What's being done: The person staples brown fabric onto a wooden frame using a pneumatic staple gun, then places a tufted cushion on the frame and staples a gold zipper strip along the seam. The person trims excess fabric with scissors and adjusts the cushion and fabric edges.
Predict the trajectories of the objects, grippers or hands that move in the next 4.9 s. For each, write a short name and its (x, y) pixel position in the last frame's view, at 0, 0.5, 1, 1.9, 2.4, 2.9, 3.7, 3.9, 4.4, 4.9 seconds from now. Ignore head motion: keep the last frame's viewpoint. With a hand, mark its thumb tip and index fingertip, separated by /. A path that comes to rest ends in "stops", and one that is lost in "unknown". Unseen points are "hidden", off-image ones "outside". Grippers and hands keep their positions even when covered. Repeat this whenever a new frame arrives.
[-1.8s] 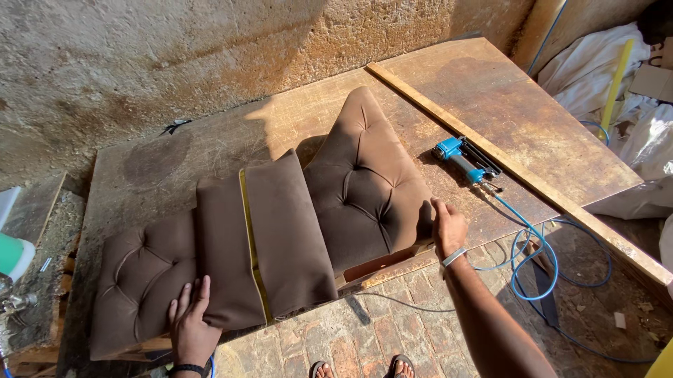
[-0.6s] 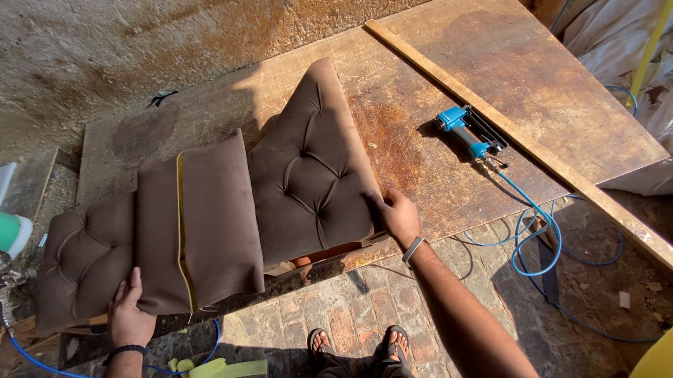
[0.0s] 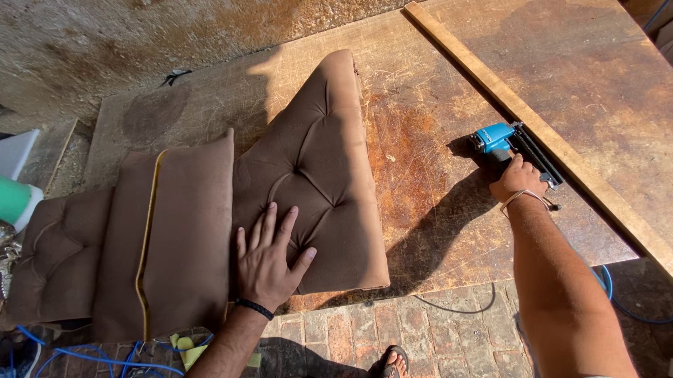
brown tufted upholstered wooden frame: (258, 205) (264, 209) (253, 220) stops
blue pneumatic staple gun: (511, 150) (397, 152) (311, 189) stops
brown fabric panel with gold strip: (163, 239) (187, 232) (228, 207) (233, 196) (235, 208) (228, 213) (243, 203) (247, 204) (247, 204) (251, 200)
left hand: (311, 249)/(291, 207) (328, 263)/(318, 218) (220, 285)/(214, 253) (223, 256)/(215, 239) (203, 268)/(206, 218) (198, 281)/(192, 227) (216, 270)/(218, 229) (224, 267)/(221, 235) (201, 262)/(218, 233) (206, 254)/(224, 228)
right hand: (487, 183)/(516, 154) (395, 186)/(413, 172) (285, 316)/(272, 243) (298, 259)/(299, 229) (305, 256)/(300, 236) (300, 265)/(293, 242) (310, 256)/(308, 232) (321, 255)/(317, 232) (323, 252)/(316, 229) (322, 245)/(317, 230)

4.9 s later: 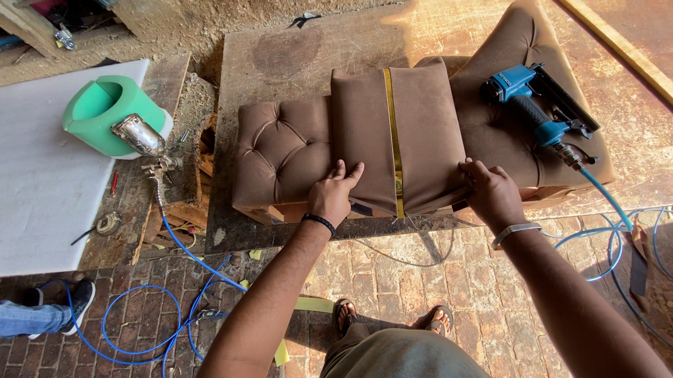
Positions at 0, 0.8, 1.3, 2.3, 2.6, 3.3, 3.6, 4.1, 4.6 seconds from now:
blue pneumatic staple gun: (536, 103) (536, 103) (536, 103) (508, 108) (497, 219) (493, 216) (490, 212) (463, 215) (449, 219)
brown fabric panel with gold strip: (397, 136) (388, 126) (380, 124) (385, 122) (395, 119) (409, 119) stops
left hand: (339, 188)/(363, 163) (398, 189)/(386, 180) (395, 183)/(411, 153) (409, 193)/(410, 166) (425, 188)/(424, 170) (456, 188)/(445, 176) (458, 190)/(439, 180) (453, 188)/(443, 167) (401, 185)/(423, 155)
right hand: (465, 181)/(464, 166) (443, 197)/(451, 169) (446, 190)/(449, 172) (489, 144)/(513, 104) (474, 236)/(482, 237) (487, 228)/(492, 236) (483, 225)/(487, 232) (458, 228)/(460, 234) (441, 226)/(444, 231)

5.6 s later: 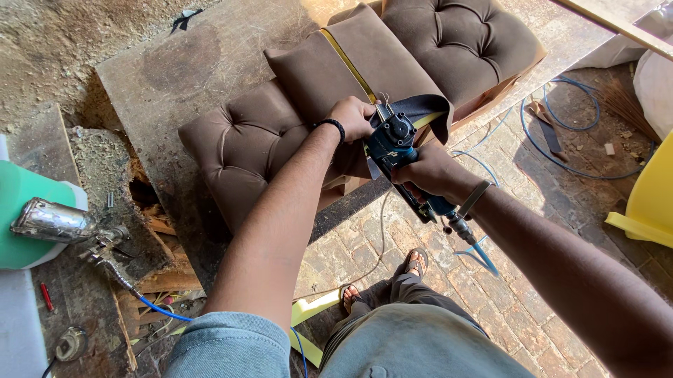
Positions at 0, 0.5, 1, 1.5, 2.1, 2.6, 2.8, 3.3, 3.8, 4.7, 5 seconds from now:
blue pneumatic staple gun: (405, 158) (476, 183) (455, 141) (438, 151) (430, 154) (424, 183) (417, 179) (415, 182) (427, 177) (419, 68) (419, 68)
brown fabric panel with gold strip: (352, 79) (349, 82) (334, 96) (326, 96) (326, 100) (323, 98) (324, 97) (322, 96) (327, 91) (352, 104) (357, 103)
left hand: (377, 138)/(381, 123) (369, 150)/(368, 115) (409, 111)/(401, 82) (407, 138)/(400, 95) (405, 146)/(397, 90) (399, 147)/(398, 96) (395, 144)/(397, 93) (391, 148)/(397, 93) (399, 155)/(403, 110) (352, 155)/(342, 121) (353, 174)/(348, 120)
right hand: (394, 179)/(402, 182) (459, 183)/(462, 190) (428, 137)/(434, 143) (408, 151)/(409, 151) (404, 145)/(413, 145) (408, 191)/(411, 190) (399, 187)/(402, 183) (399, 191)/(400, 178) (412, 185)/(412, 177) (353, 197)/(346, 208) (344, 184)/(339, 191)

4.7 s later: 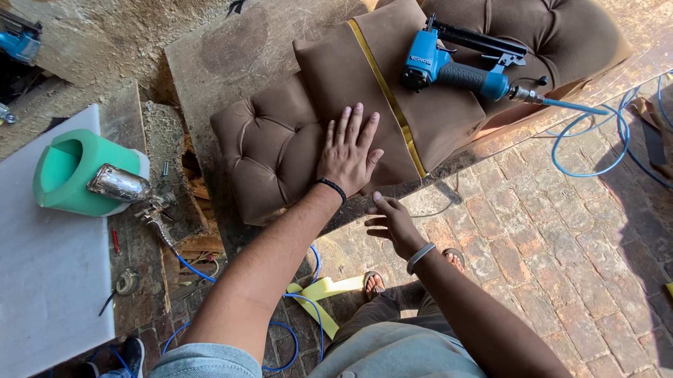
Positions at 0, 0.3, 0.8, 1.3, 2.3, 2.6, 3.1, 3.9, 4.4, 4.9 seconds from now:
blue pneumatic staple gun: (461, 65) (461, 65) (461, 65) (435, 126) (396, 209) (434, 198) (424, 179) (391, 198) (373, 210) (426, 203)
brown fabric panel with gold strip: (387, 97) (389, 98) (387, 91) (385, 84) (389, 98) (387, 87) (389, 78) (389, 84) (382, 88) (385, 80)
left hand: (381, 150)/(375, 113) (381, 169)/(381, 114) (373, 178)/(364, 111) (371, 178)/(362, 111) (363, 164)/(369, 115) (412, 119)/(412, 81) (389, 151)/(414, 99) (365, 169)/(401, 111) (344, 189)/(369, 126) (412, 147)/(427, 89)
right hand: (377, 193)/(371, 202) (370, 178)/(364, 184) (422, 131)/(428, 141) (422, 142)/(440, 101) (390, 219)/(392, 212) (430, 185)/(428, 186) (410, 169)/(411, 175) (413, 182)/(392, 189) (392, 189)/(372, 201) (452, 195)/(426, 197)

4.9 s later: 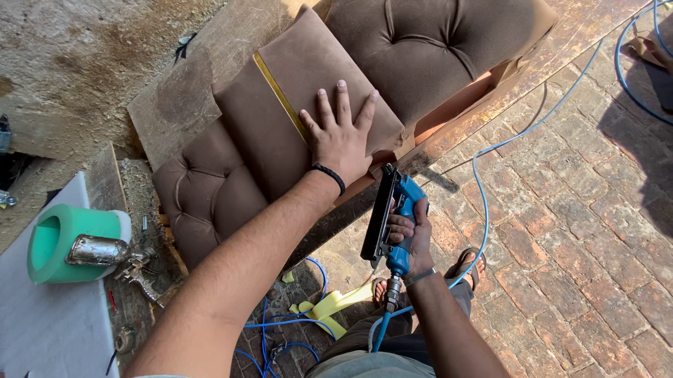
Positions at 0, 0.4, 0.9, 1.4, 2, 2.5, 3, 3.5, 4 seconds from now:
brown tufted upholstered wooden frame: (381, 58) (381, 58) (381, 58) (381, 58) (381, 58) (381, 58) (381, 58) (380, 43) (377, 47)
blue pneumatic staple gun: (393, 213) (388, 198) (371, 205) (405, 183) (410, 180) (416, 196) (512, 157) (597, 61) outside
brown fabric panel with gold strip: (305, 105) (304, 103) (305, 103) (300, 105) (297, 107) (299, 111) (299, 111) (304, 106) (309, 90)
left hand: (372, 156)/(370, 95) (366, 157)/(369, 96) (358, 144)/(366, 98) (383, 122)/(392, 87) (397, 109)/(408, 77) (390, 106)/(396, 73) (386, 129)/(364, 94) (477, 81)/(433, 42) (462, 77)/(423, 63)
right hand: (425, 196)/(396, 205) (411, 177)/(398, 201) (392, 176)/(370, 191) (411, 196)/(409, 159) (423, 186)/(422, 155) (431, 211)/(427, 174) (502, 186)/(504, 148) (579, 115)/(581, 100) (523, 33)/outside

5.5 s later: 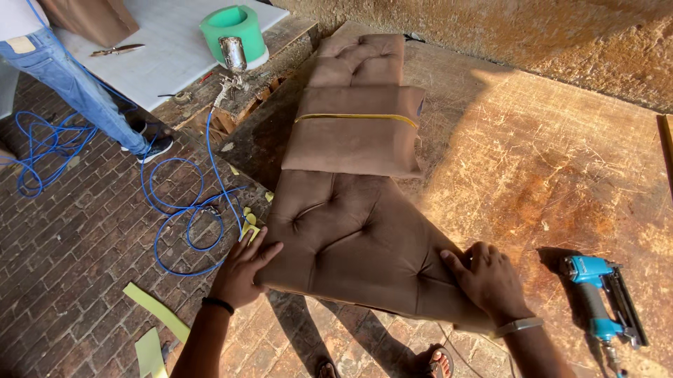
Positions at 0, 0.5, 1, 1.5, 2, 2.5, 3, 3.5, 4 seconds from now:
brown tufted upholstered wooden frame: (336, 197) (304, 175) (280, 135) (274, 129) stops
brown fabric panel with gold strip: (355, 128) (373, 139) (362, 119) (351, 116) (346, 104) stops
left hand: (266, 287)/(283, 244) (297, 252)/(262, 238) (239, 180)/(219, 158) (371, 152)/(370, 124) (362, 168)/(359, 157) (353, 172)/(350, 140) (351, 166)/(353, 142) (355, 166)/(358, 145) (360, 167)/(361, 148)
right hand: (447, 259)/(470, 264) (314, 277)/(350, 273) (321, 214)/(321, 205) (372, 182)/(365, 192) (375, 157)/(376, 158) (383, 169)/(387, 125) (386, 168)/(385, 129) (389, 168)/(389, 129) (394, 170)/(394, 128)

